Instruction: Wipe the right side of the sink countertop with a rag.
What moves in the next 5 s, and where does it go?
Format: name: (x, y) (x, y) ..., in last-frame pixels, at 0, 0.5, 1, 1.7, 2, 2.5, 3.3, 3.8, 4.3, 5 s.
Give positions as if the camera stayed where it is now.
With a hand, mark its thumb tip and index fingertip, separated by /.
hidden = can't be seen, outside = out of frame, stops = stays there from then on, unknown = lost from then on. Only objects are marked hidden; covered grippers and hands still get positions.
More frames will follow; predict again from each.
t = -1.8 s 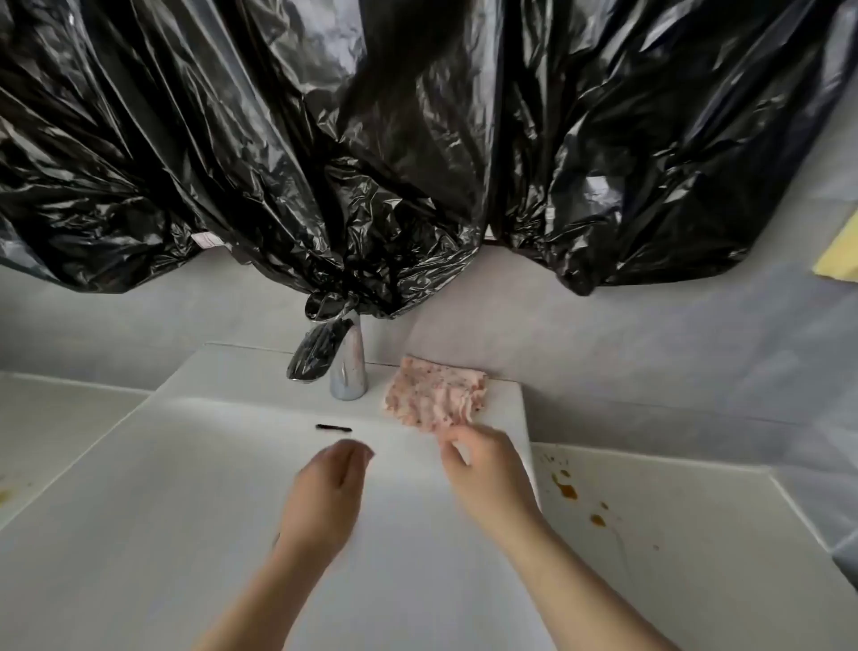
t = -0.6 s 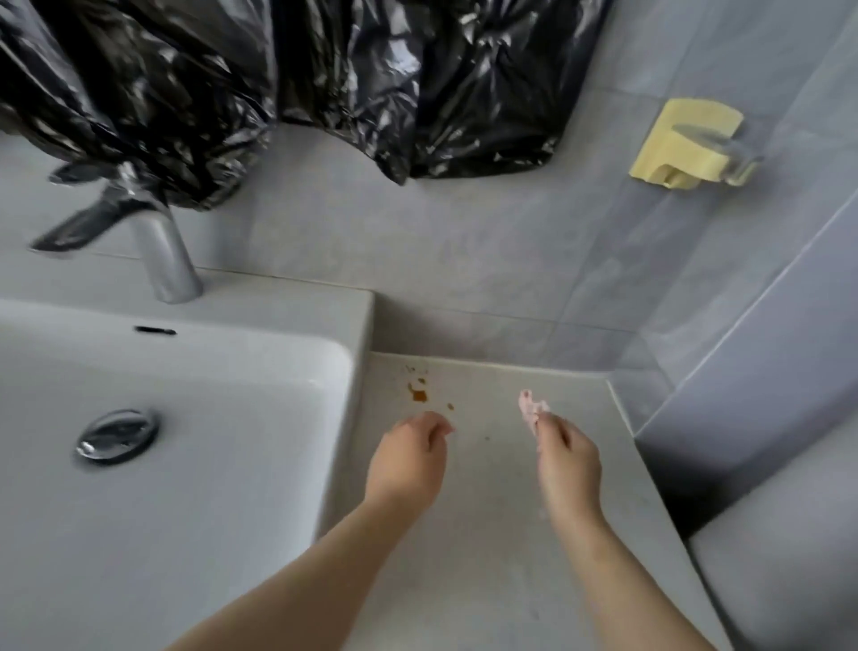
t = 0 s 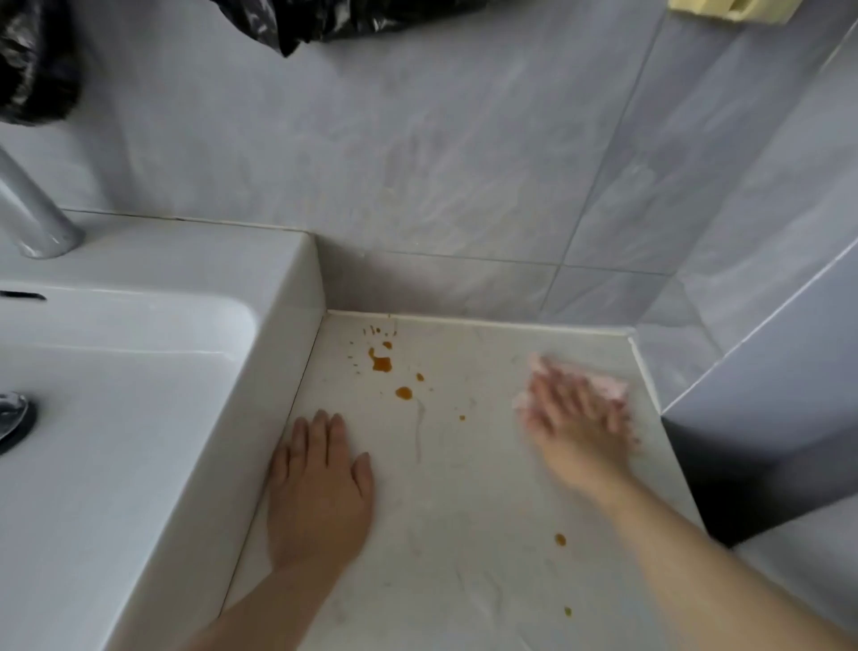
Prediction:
pink speckled rag: (576, 401) (578, 366) (559, 362) (463, 350) (440, 342) (391, 354) (544, 355) (360, 344) (563, 359) (442, 398)
left hand: (359, 462)/(332, 447) (355, 456)/(327, 436) (355, 454)/(325, 433) (355, 460)/(329, 438) (354, 459)/(328, 437) (356, 458)/(331, 437) (354, 456)/(328, 435) (352, 458)/(324, 438) (357, 457)/(327, 437) (336, 459)/(328, 443)
right hand: (526, 393)/(535, 361) (540, 362)/(553, 335) (538, 341)/(537, 334) (407, 347)/(419, 316) (400, 356)/(399, 323) (371, 369)/(367, 333) (513, 364)/(516, 331) (323, 357)/(328, 321) (522, 364)/(529, 334) (398, 397)/(397, 353)

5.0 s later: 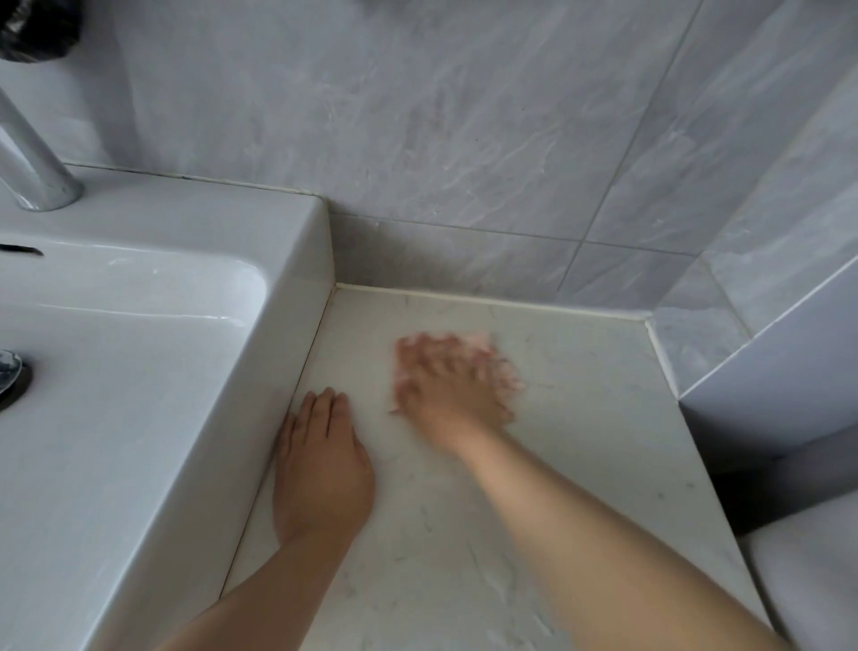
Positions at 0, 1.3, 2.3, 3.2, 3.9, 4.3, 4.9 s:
pink speckled rag: (454, 375) (621, 384) (529, 451) (398, 431) (376, 396) (457, 442) (557, 464)
left hand: (345, 432)/(336, 417) (355, 436)/(336, 417) (348, 500)/(326, 472) (318, 508)/(313, 474) (320, 507)/(316, 478) (337, 506)/(319, 474) (335, 506)/(314, 473)
right hand: (409, 372)/(407, 329) (561, 377)/(566, 340) (479, 476)/(469, 418) (342, 446)/(332, 393) (346, 411)/(341, 362) (407, 456)/(407, 399) (517, 466)/(505, 417)

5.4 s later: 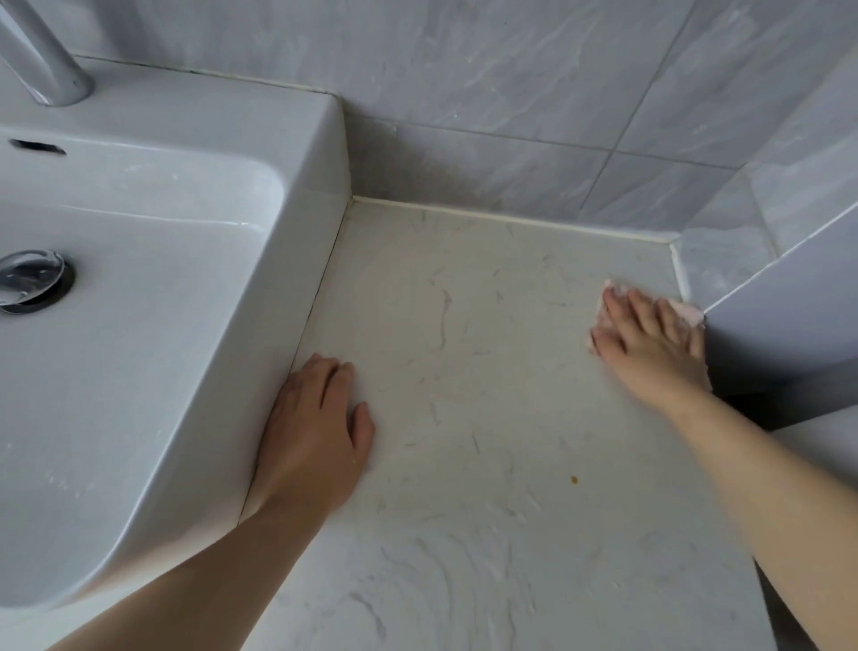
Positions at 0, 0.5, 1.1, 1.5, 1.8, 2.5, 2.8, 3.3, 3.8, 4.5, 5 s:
pink speckled rag: (650, 328) (651, 340) (636, 377) (642, 346) (632, 411) (536, 358) (652, 378) (657, 367) (579, 416) (582, 409) (374, 367)
left hand: (354, 401)/(335, 374) (355, 401)/(334, 375) (357, 402)/(335, 376) (357, 403)/(335, 377) (355, 403)/(333, 377) (357, 403)/(337, 377) (357, 402)/(338, 376) (356, 402)/(335, 375) (353, 401)/(333, 377) (327, 516)/(327, 473) (323, 518)/(321, 478)
right hand: (599, 322)/(606, 283) (600, 333)/(610, 292) (569, 388)/(573, 338) (570, 340)/(583, 300) (553, 411)/(558, 358) (454, 382)/(464, 330) (582, 362)/(602, 318) (586, 359)/(607, 314) (500, 416)/(512, 358) (488, 400)/(510, 344) (307, 390)/(310, 332)

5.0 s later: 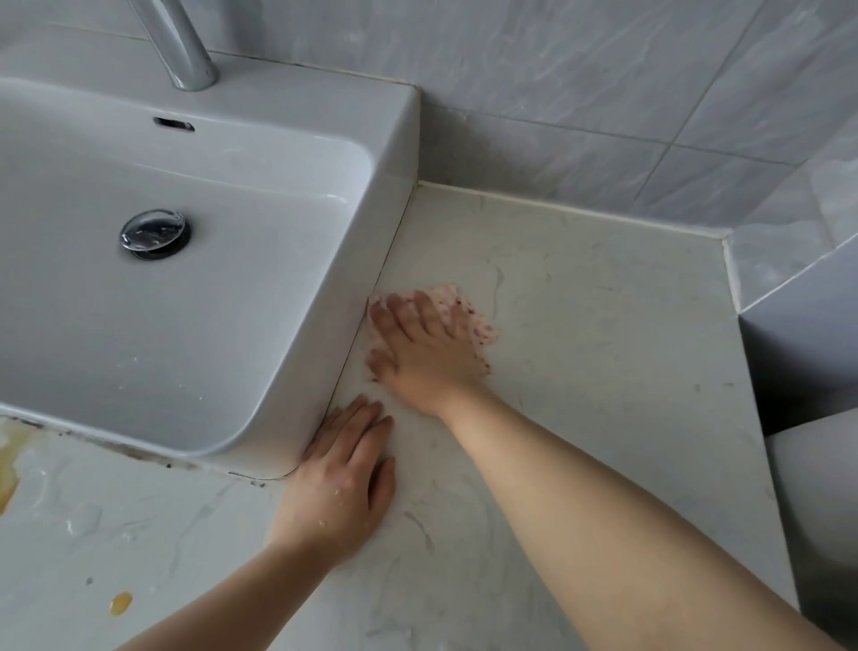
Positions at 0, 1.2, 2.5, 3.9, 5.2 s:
pink speckled rag: (432, 332) (705, 428) (718, 453) (533, 467) (527, 451)
left hand: (385, 449)/(382, 420) (407, 455)/(386, 414) (407, 458)/(383, 413) (383, 508)/(379, 449) (287, 534)/(306, 503)
right hand: (374, 345)/(378, 297) (634, 406)/(658, 365) (650, 432)/(670, 387) (465, 468)/(491, 412) (456, 425)/(477, 377)

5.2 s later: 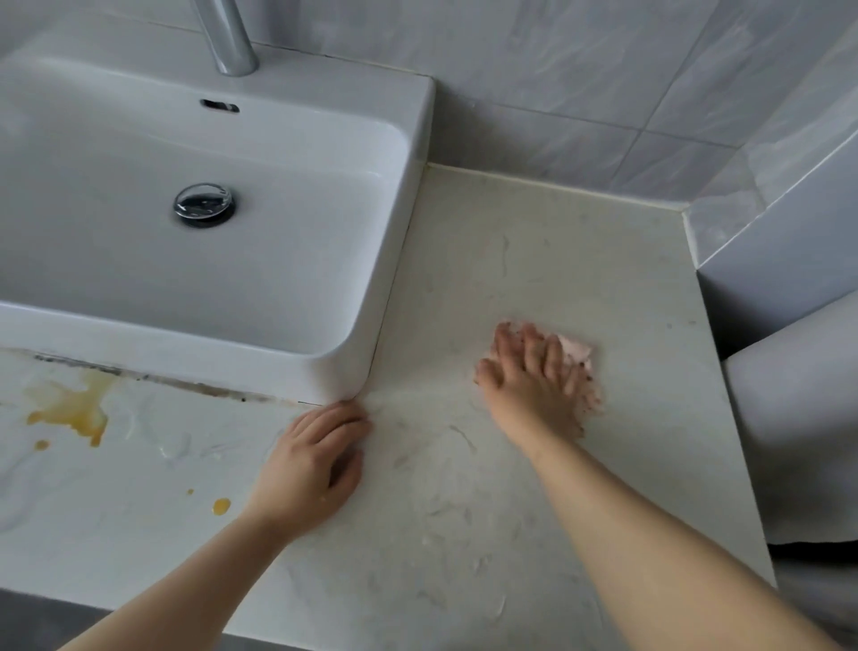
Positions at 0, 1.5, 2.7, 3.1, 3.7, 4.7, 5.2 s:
pink speckled rag: (542, 376) (651, 458) (491, 436) (615, 454) (543, 473) (538, 508) (573, 522)
left hand: (359, 443)/(367, 423) (366, 451)/(346, 413) (346, 452)/(345, 417) stops
right hand: (483, 359)/(496, 322) (565, 430)/(594, 393) (431, 449)/(442, 389) (523, 437)/(542, 391) (491, 482)/(503, 422) (495, 498)/(504, 439) (519, 506)/(529, 444)

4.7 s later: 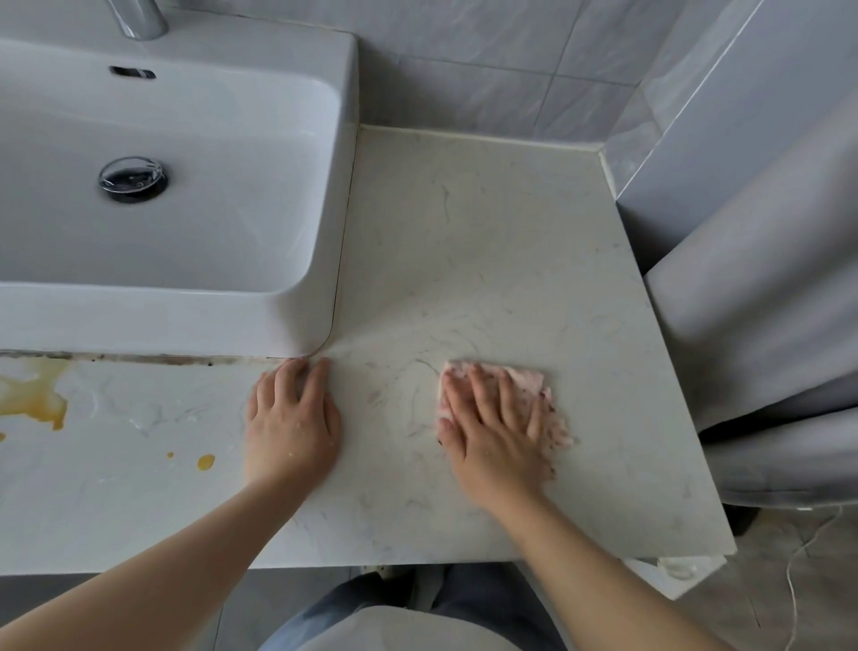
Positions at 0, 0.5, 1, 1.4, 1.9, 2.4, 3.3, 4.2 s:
pink speckled rag: (501, 411) (533, 418) (665, 423) (619, 418) (661, 443) (659, 467) (485, 388) (427, 359)
left hand: (323, 397)/(317, 371) (323, 398)/(317, 371) (323, 398)/(316, 373) (323, 398)/(315, 370) (322, 399)/(314, 369) (323, 401)/(318, 370) (323, 418)/(311, 388) (311, 437)/(304, 406)
right hand: (463, 408)/(465, 362) (485, 413)/(488, 364) (575, 379)/(599, 350) (580, 397)/(588, 362) (607, 418)/(618, 376) (597, 445)/(613, 406) (405, 392)/(426, 340) (331, 386)/(355, 336)

